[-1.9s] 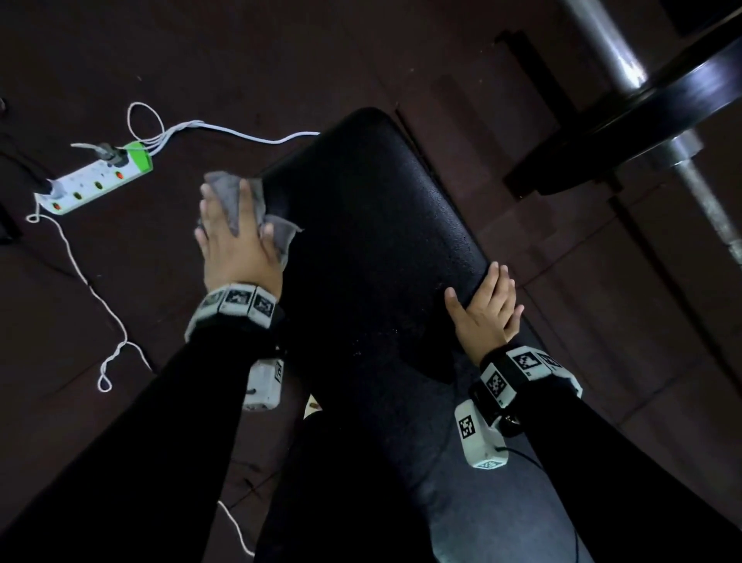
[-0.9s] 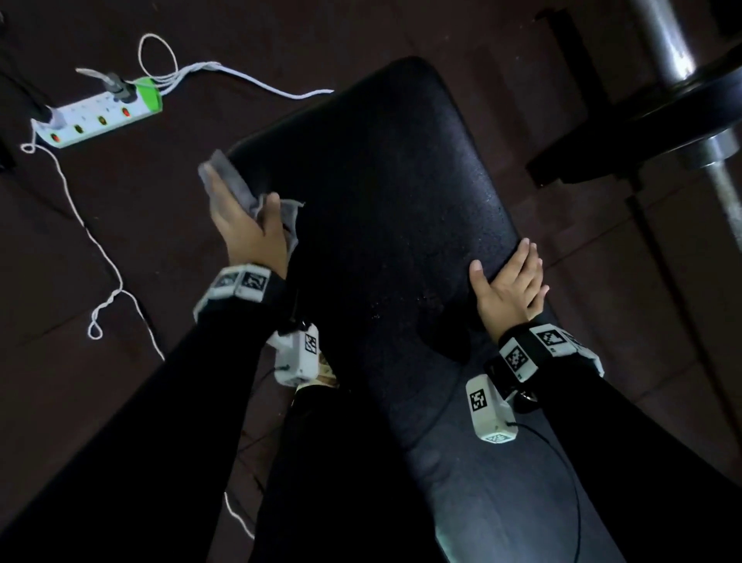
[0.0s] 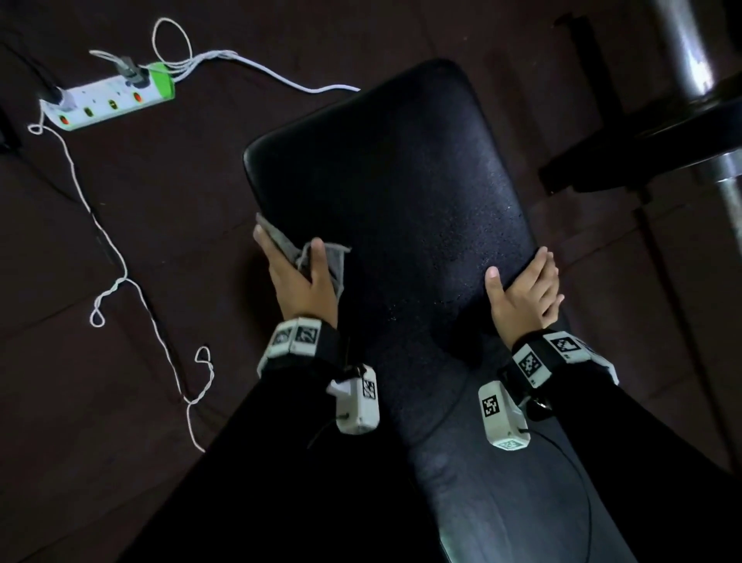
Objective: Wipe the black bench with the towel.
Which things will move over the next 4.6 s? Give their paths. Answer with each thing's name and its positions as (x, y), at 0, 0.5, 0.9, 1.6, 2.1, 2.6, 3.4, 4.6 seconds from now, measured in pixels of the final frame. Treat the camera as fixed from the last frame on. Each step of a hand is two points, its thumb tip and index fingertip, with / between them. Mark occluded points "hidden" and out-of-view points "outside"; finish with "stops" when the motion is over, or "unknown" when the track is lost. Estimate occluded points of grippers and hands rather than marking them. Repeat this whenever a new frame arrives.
small gray towel: (303, 258) (290, 222) (342, 123) (431, 79) (487, 191) (507, 235) (521, 294) hidden
left hand: (314, 238)/(256, 226) (303, 204)/(241, 191) (353, 93)/(328, 103) (457, 79)/(432, 65) (531, 222)/(516, 211) (543, 269)/(533, 252) (500, 283)/(516, 253) unknown
right hand: (490, 266)/(546, 248) (485, 265)/(543, 249) (485, 267)/(540, 250) (483, 269)/(541, 250) (487, 267)/(540, 248) (574, 368)/(578, 347) (529, 285)/(549, 266) unknown

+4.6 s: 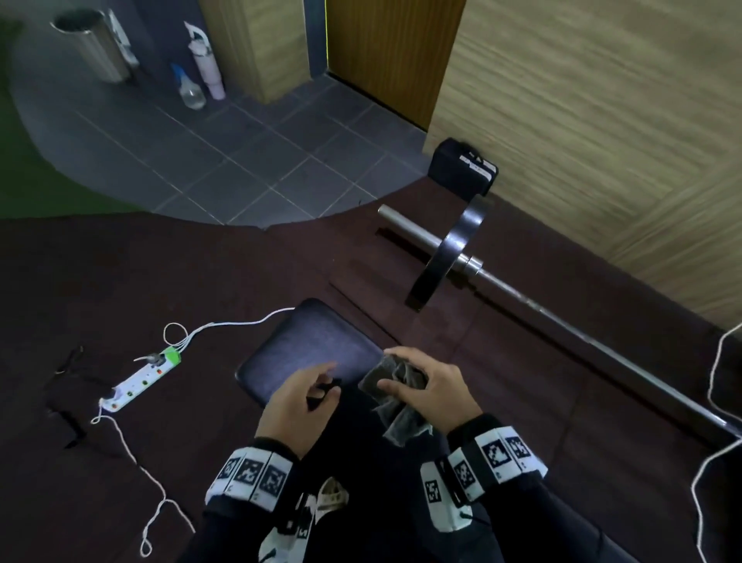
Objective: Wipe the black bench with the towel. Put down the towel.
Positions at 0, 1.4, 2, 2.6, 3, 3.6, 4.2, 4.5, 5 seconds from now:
small gray towel: (398, 395) outside outside outside outside outside outside outside outside
left hand: (336, 393)/(338, 368) outside outside outside outside outside outside outside outside
right hand: (383, 384)/(388, 351) outside outside outside outside outside outside outside outside

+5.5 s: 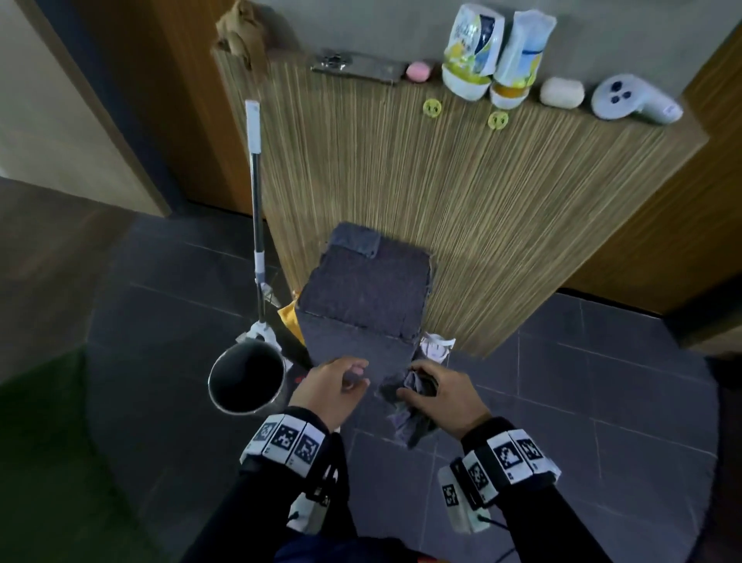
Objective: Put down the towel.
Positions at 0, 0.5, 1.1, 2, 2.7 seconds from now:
small gray towel: (409, 404) (380, 294) (390, 233) (393, 232) (381, 293)
left hand: (364, 383)/(367, 367) (353, 280)/(358, 271) (385, 217)/(385, 212) (369, 215)/(376, 214) (350, 298)/(357, 298)
right hand: (400, 393)/(406, 372) (376, 283)/(386, 273) (403, 238)/(408, 237) (427, 230)/(422, 226) (402, 309)/(396, 310)

